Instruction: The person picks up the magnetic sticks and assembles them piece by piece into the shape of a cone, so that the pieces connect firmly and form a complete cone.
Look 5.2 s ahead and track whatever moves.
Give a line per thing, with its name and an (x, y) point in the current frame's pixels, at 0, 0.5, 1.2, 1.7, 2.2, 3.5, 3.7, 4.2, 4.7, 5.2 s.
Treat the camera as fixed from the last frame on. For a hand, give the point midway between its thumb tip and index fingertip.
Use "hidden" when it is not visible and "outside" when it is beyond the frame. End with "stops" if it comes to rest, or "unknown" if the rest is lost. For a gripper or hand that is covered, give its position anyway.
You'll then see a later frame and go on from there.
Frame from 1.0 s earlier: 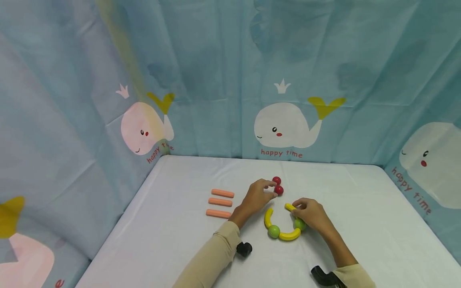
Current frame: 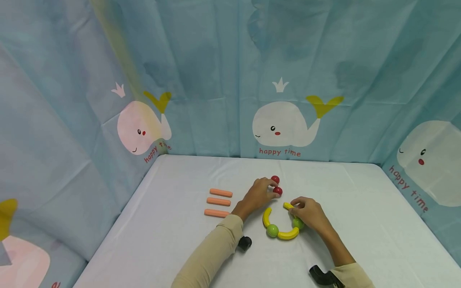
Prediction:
red magnetic ball: (277, 190) (277, 193) (274, 197) (277, 202) stops
left hand: (275, 192) (276, 195) (273, 199) (274, 204) (273, 204) (267, 205) (267, 204) (263, 206) (235, 206) (214, 209)
right hand: (288, 210) (288, 211) (286, 209) (286, 208) (285, 209) (286, 209) (287, 210) (282, 208) (273, 204) (274, 205)

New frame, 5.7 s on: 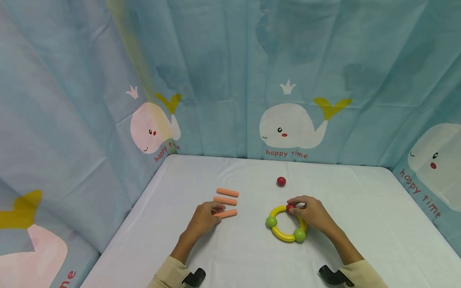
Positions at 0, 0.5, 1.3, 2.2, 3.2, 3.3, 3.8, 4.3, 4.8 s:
red magnetic ball: (290, 208) (299, 211) (304, 217) stops
orange magnetic stick: (225, 214) (232, 204) (241, 193) (267, 189) (281, 192) stops
left hand: (219, 215) (222, 205) (237, 197) (265, 191) (278, 195) (278, 196) (256, 198) (228, 195) (222, 201)
right hand: (285, 210) (293, 212) (299, 217) stops

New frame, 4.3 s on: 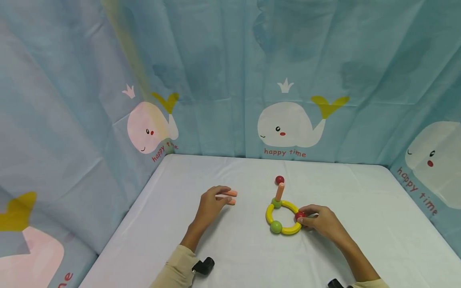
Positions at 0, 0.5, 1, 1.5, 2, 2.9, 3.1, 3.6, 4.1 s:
red magnetic ball: (300, 217) (303, 217) (304, 216) (305, 216) (299, 220) (289, 222) (287, 223) stops
orange magnetic stick: (225, 201) (224, 199) (225, 203) (231, 197) (236, 194) (254, 197) (258, 196) (263, 195) (266, 196)
left hand: (226, 195) (220, 201) (220, 205) (224, 199) (232, 199) (251, 201) (255, 200) (261, 198) (262, 201)
right hand: (294, 218) (297, 218) (298, 217) (300, 217) (296, 221) (288, 225) stops

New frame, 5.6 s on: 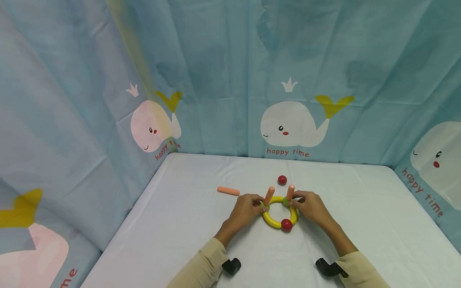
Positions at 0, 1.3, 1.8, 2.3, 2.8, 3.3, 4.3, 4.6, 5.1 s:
red magnetic ball: (287, 225) (268, 222) (262, 214) stops
orange magnetic stick: (290, 193) (295, 208) (288, 209) stops
orange magnetic stick: (269, 196) (278, 192) stops
left hand: (263, 207) (271, 200) (274, 198) (274, 197) (263, 189) (237, 184) (224, 194) (225, 197) (230, 192)
right hand: (286, 202) (290, 219) (284, 224) stops

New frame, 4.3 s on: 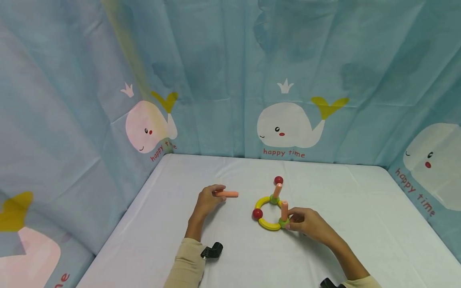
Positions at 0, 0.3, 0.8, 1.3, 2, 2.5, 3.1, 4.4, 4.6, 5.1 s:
orange magnetic stick: (227, 194) (230, 196) (232, 188) (248, 194) (260, 202) stops
left hand: (221, 195) (222, 198) (227, 193) (246, 201) (259, 208) stops
right hand: (280, 225) (280, 225) (280, 226) (280, 224) (281, 225) (281, 224) (284, 192) (274, 186) (275, 187) (278, 186)

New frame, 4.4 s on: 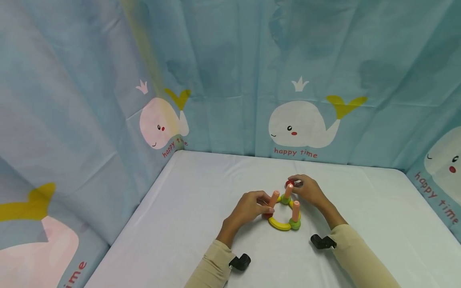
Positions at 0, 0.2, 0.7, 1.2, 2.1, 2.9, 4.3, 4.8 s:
left hand: (270, 208) (270, 209) (270, 208) (274, 203) (274, 197) (275, 196) (274, 200) (274, 202)
right hand: (285, 186) (285, 187) (289, 186) (291, 183) (288, 184) (281, 187) (291, 217) (289, 215)

